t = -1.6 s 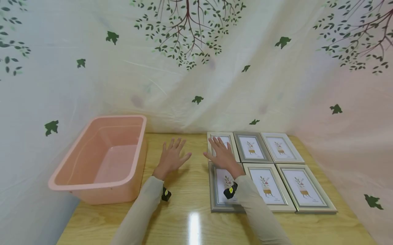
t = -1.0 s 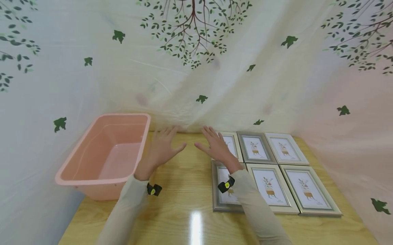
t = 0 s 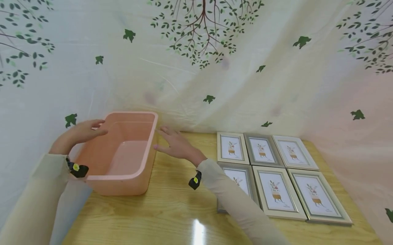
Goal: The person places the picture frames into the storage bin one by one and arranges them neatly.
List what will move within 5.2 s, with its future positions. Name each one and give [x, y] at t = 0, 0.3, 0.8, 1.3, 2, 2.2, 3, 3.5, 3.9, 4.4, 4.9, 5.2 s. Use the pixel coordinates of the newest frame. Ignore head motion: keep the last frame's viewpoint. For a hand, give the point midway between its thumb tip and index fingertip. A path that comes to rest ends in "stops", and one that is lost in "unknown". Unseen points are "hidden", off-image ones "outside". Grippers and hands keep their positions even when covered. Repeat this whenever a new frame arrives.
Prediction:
pink plastic storage bin: [120, 152] [119, 152] [127, 152] [147, 151] [166, 153] [172, 151] [189, 150] stops
left hand: [108, 125] [102, 129] [107, 134] [124, 135] [143, 135] [149, 134] [165, 132] stops
right hand: [155, 138] [148, 142] [156, 144] [177, 144] [197, 144] [203, 143] [218, 141] [219, 143] [221, 143] [255, 133] [292, 132] [302, 136]

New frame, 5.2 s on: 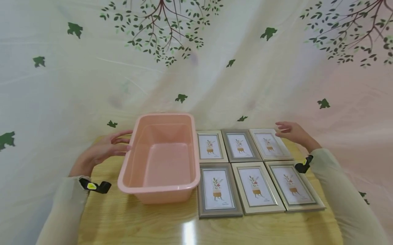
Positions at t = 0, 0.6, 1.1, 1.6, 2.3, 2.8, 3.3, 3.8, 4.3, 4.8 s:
white picture frame: [270, 144] [270, 144] [270, 144] [270, 144] [270, 142] [271, 140] [269, 138] [269, 131] [267, 125] [252, 118]
right hand: [275, 129] [284, 140] [282, 143] [281, 146] unknown

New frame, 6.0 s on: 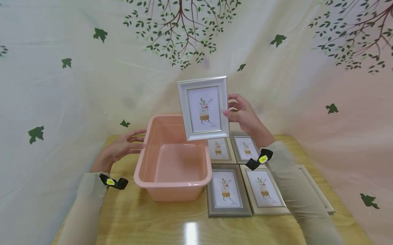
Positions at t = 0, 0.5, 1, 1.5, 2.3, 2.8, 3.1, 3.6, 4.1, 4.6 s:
white picture frame: [204, 109] [185, 116] [176, 115] [173, 117] [173, 122] [172, 123] [173, 124] [175, 132] [176, 134] [177, 135]
right hand: [224, 105] [203, 111] [191, 110] [186, 111] [185, 116] [185, 117] [187, 119] [186, 122] [186, 118] [190, 118]

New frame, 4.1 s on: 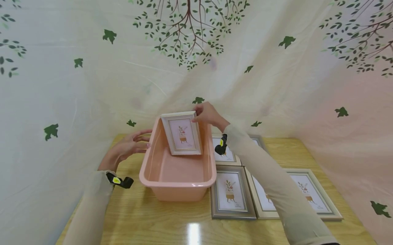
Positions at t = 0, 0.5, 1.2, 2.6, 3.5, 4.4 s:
right hand: [191, 118] [195, 118] [195, 117] [199, 113] [215, 115] [263, 133]

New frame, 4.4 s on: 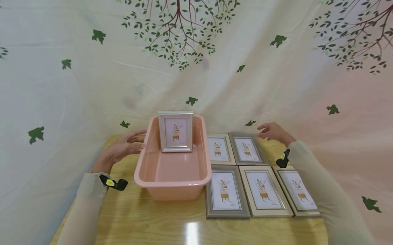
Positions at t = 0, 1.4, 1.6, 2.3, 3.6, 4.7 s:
right hand: [256, 132] [259, 144] [259, 144] [259, 145] [258, 139] [257, 135]

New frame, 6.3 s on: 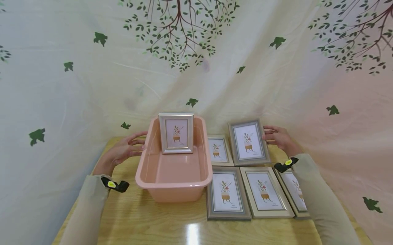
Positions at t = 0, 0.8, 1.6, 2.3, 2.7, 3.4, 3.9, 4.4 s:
gray picture frame: [248, 142] [248, 132] [233, 109] [193, 110] [176, 114] [171, 125] [172, 129] [170, 133]
right hand: [262, 131] [264, 122] [252, 99] [212, 96] [195, 101] [187, 112] [187, 116] [185, 120]

